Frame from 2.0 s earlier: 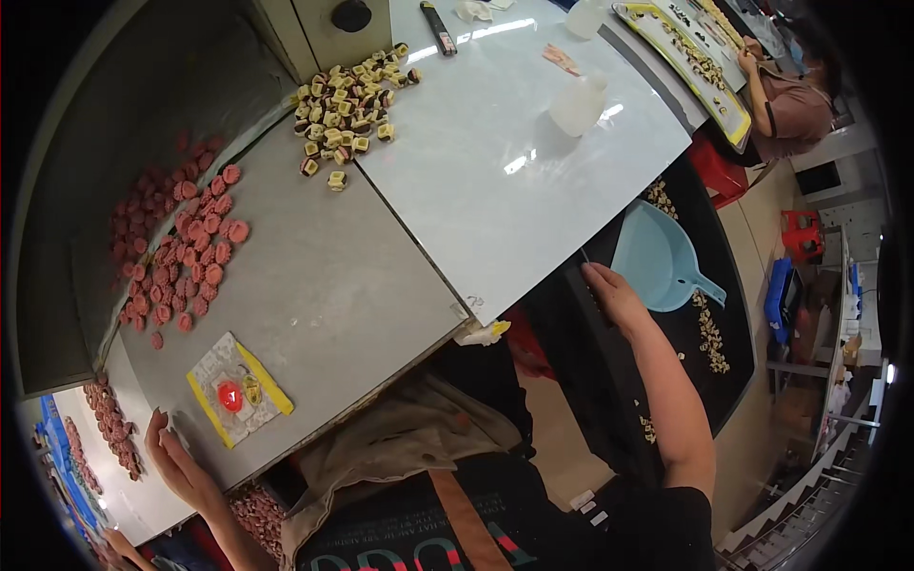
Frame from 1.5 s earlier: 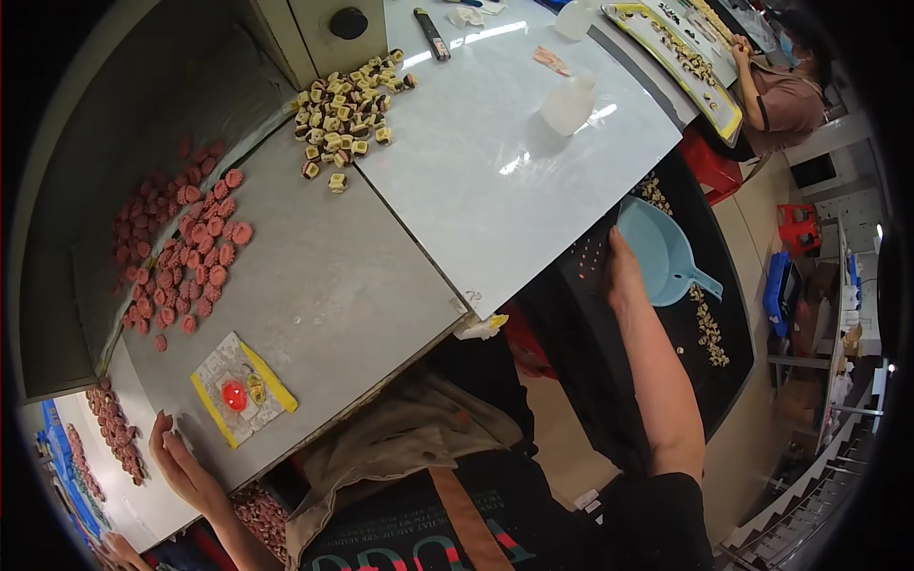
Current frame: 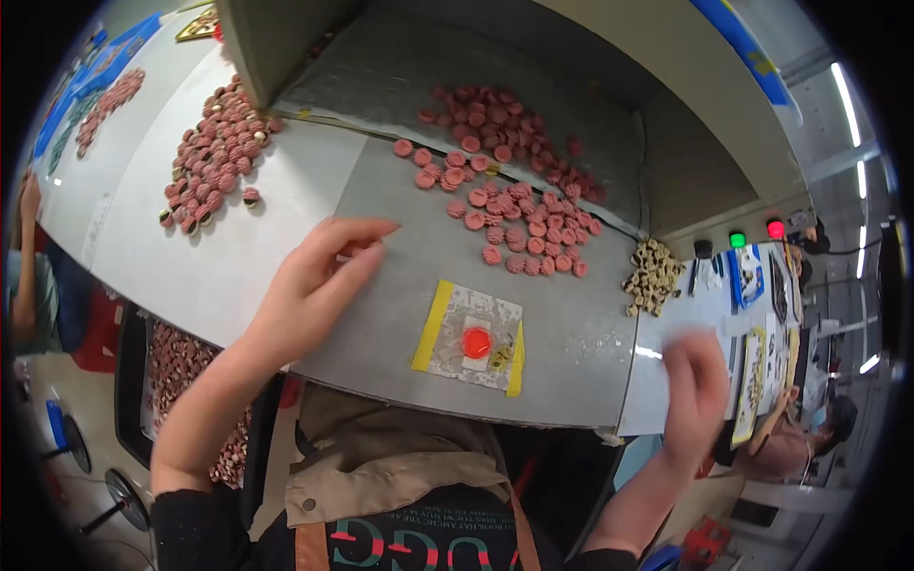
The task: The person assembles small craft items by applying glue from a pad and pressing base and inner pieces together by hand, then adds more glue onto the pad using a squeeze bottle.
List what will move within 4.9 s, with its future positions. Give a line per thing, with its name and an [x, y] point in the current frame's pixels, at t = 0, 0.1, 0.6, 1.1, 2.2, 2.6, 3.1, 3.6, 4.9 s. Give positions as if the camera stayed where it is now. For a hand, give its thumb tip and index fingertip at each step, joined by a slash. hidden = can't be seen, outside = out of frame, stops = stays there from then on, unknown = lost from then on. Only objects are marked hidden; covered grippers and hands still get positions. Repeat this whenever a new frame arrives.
pink ridged cap: hidden [377, 260] [441, 313] [439, 319] [448, 329] [453, 332] [472, 335] [479, 367] hidden
cream and brown inner piece: hidden hidden [568, 323] [575, 321] [482, 343] [492, 347] [481, 340] [487, 372] hidden
left hand: [377, 259]/[387, 238] [365, 265]/[382, 247] [418, 315]/[447, 290] [415, 314]/[445, 292] [436, 336]/[452, 309] [432, 334]/[453, 312] [453, 350]/[462, 324] [470, 383]/[471, 325] [449, 200]/[457, 177]
right hand: [670, 358]/[666, 345] [644, 305]/[645, 290] [578, 333]/[580, 316] [584, 335]/[588, 317] [497, 355]/[492, 337] [506, 359]/[504, 340] [478, 356]/[483, 337] [481, 376]/[490, 354] [636, 271]/[638, 260]

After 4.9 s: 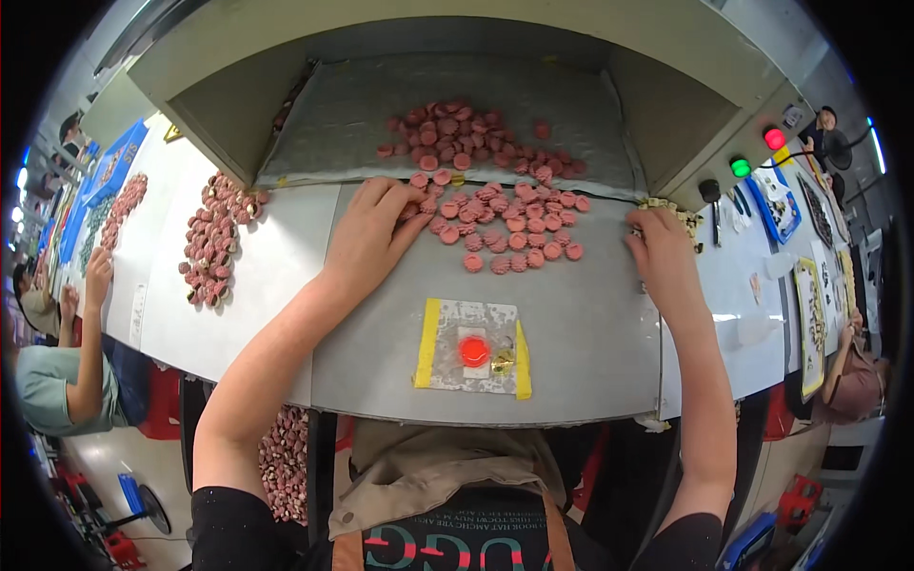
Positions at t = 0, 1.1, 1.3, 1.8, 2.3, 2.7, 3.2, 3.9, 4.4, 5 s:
pink ridged cap: [427, 206] [453, 309] [460, 333] [466, 337] [461, 336] [464, 342] [474, 349] [477, 366] [488, 371] [335, 282]
cream and brown inner piece: [636, 233] [598, 313] [590, 329] [593, 329] [529, 349] [482, 353] [466, 359] [472, 375] [485, 381] hidden
left hand: [420, 222]/[420, 199] [367, 291]/[379, 262] [421, 342]/[442, 318] [415, 350]/[440, 321] [412, 349]/[435, 321] [414, 352]/[435, 325] [439, 366]/[453, 343] [469, 389]/[458, 339] [482, 390]/[469, 344] [325, 263]/[331, 236]
right hand: [637, 234]/[636, 222] [592, 341]/[593, 327] [599, 340]/[597, 326] [598, 342]/[602, 324] [544, 359]/[532, 335] [503, 360]/[485, 339] [469, 371]/[462, 349] [486, 378]/[471, 358] [492, 383]/[481, 367] [654, 300]/[660, 279]

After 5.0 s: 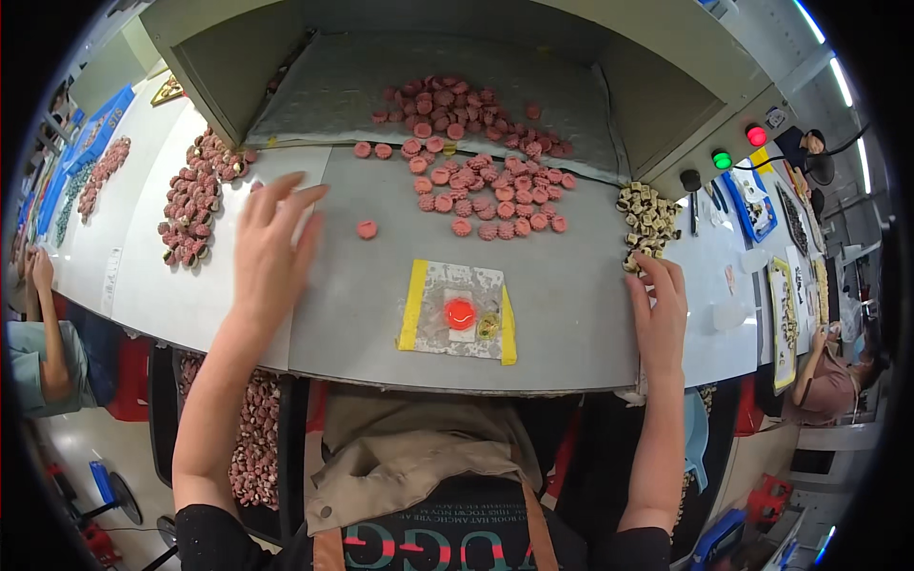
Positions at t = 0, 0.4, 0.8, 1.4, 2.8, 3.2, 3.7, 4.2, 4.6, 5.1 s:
pink ridged cap: [321, 238] [241, 182] stops
pink ridged cap: [367, 228] [388, 266] [417, 315] [412, 295] [435, 301] [451, 325] [461, 338] [308, 251] [226, 200] [226, 200]
cream and brown inner piece: [631, 266] [598, 276] [558, 289] [555, 285] [448, 306] [459, 330] [468, 342] hidden hidden hidden
pink ridged cap: hidden hidden hidden hidden hidden hidden hidden hidden [433, 201] [377, 253]
left hand: [311, 219]/[321, 191] [380, 267]/[380, 250] [436, 327]/[441, 303] [409, 296]/[436, 274] [421, 319]/[431, 293] [434, 329]/[440, 286] [463, 359]/[451, 295] [342, 257]/[355, 230] [431, 213]/[433, 185] [382, 269]/[391, 241]
right hand: [636, 278]/[641, 258] [614, 284]/[617, 274] [555, 301]/[555, 280] [567, 293]/[562, 274] [452, 319]/[453, 298] [453, 341]/[463, 308] [474, 350]/[464, 323] [583, 297]/[589, 277] [631, 263]/[632, 251] [585, 314]/[584, 292]

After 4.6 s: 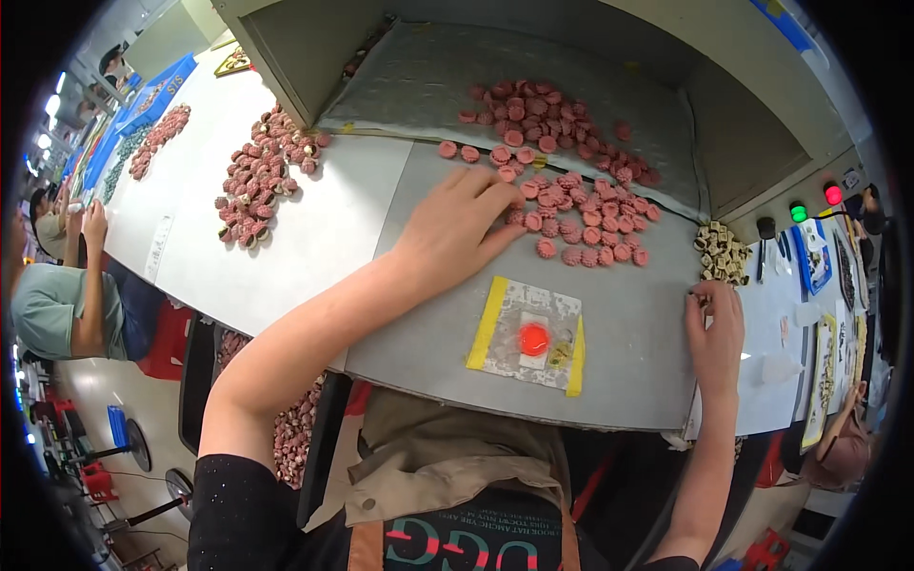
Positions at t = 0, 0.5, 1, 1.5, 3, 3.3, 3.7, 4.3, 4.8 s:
pink ridged cap: [516, 217] [453, 263] [509, 321] [497, 325] [523, 350] [509, 343] [306, 178] stops
cream and brown inner piece: hidden [640, 334] [641, 340] [556, 345] [532, 355] hidden hidden hidden hidden
pink ridged cap: hidden [490, 245] [490, 245] [490, 245] [490, 245] [490, 245] [490, 245] [480, 325] [494, 325]
cream and brown inner piece: hidden hidden hidden hidden hidden hidden [696, 301] [636, 334] [629, 333]
left hand: [509, 227]/[514, 198] [455, 282]/[467, 253] [481, 319]/[513, 293] [481, 322]/[506, 300] [521, 372]/[518, 314] [491, 351]/[500, 315] [476, 266]/[490, 233] [487, 333]/[491, 307] [477, 323]/[506, 299]
right hand: [697, 302]/[699, 290] [647, 351]/[650, 328] [652, 351]/[653, 336] [556, 349]/[550, 331] [533, 367]/[534, 338] [548, 369]/[551, 336] [695, 313]/[702, 299] [647, 348]/[649, 331] [636, 349]/[644, 320]

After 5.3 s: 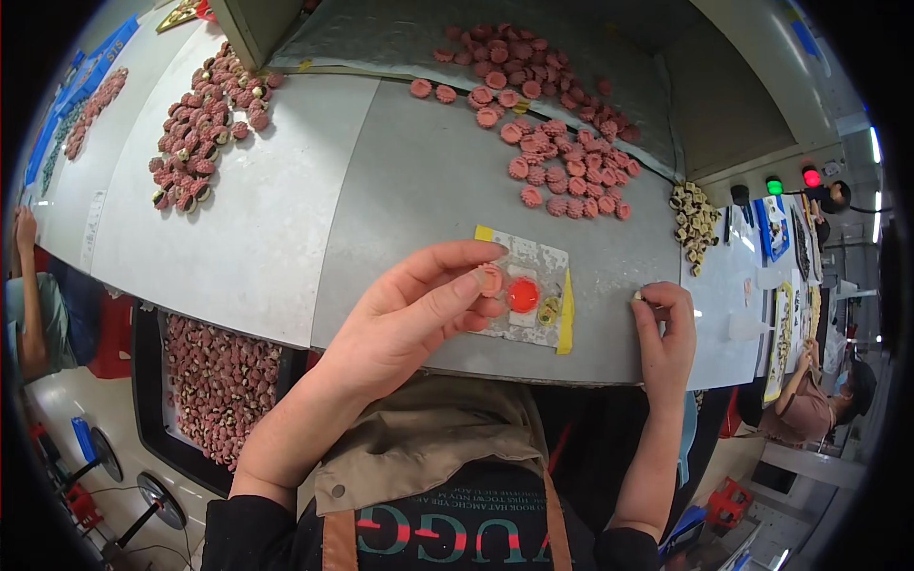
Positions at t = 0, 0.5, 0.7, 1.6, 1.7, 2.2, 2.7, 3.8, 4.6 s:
pink ridged cap: [487, 280] [488, 280] [485, 278] [500, 286] [503, 287] [518, 302] [523, 303] hidden hidden
cream and brown inner piece: [638, 297] [647, 299] [627, 287] [551, 295] [554, 299] [526, 308] [528, 308] hidden hidden
left hand: [468, 280]/[493, 251] [462, 271]/[494, 249] [463, 271]/[496, 245] [486, 284]/[506, 264] [489, 286]/[506, 268] [497, 308]/[508, 286] [506, 311]/[516, 285] [329, 150]/[346, 116] [454, 152]/[451, 135]
right hand: [639, 307]/[646, 297] [657, 310]/[659, 297] [642, 294]/[643, 281] [552, 311]/[553, 291] [553, 311]/[554, 288] [526, 319]/[541, 297] [521, 320]/[538, 297] [685, 250]/[692, 229] [625, 283]/[629, 254]

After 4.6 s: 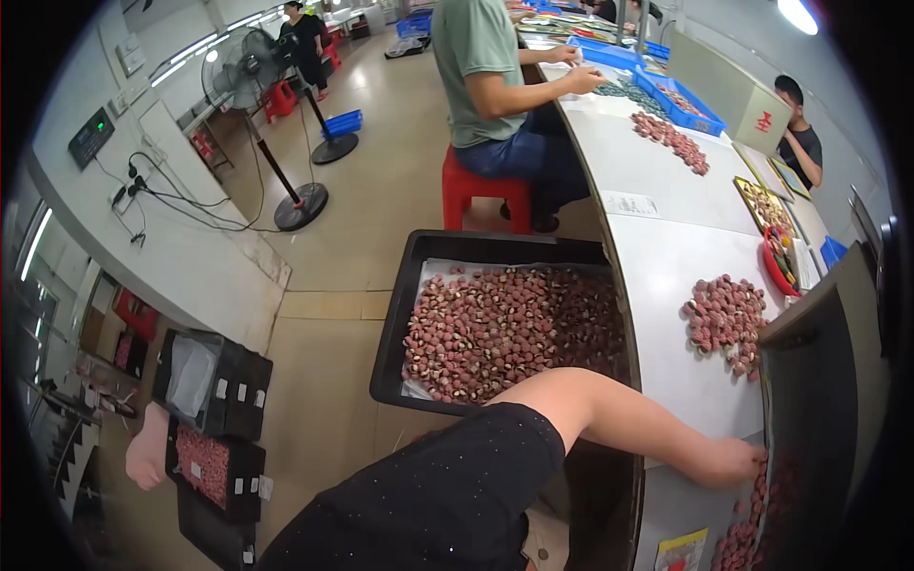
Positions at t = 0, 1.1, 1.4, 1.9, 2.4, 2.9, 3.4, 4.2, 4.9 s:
pink ridged cap: hidden hidden hidden hidden [698, 549] [698, 551] [695, 562] [670, 570] [706, 537]
cream and brown inner piece: hidden hidden hidden hidden outside [678, 564] [687, 570] outside [705, 532]
left hand: [734, 485]/[742, 478] [702, 555]/[703, 560] [699, 557]/[700, 560] [700, 561]/[706, 563] [703, 537]/[707, 544] [699, 540]/[702, 545] [696, 556]/[696, 559] outside/[694, 559] [719, 517]/[712, 532]
right hand: outside outside outside outside outside outside/[687, 566] outside/[693, 569] outside/[682, 570] outside

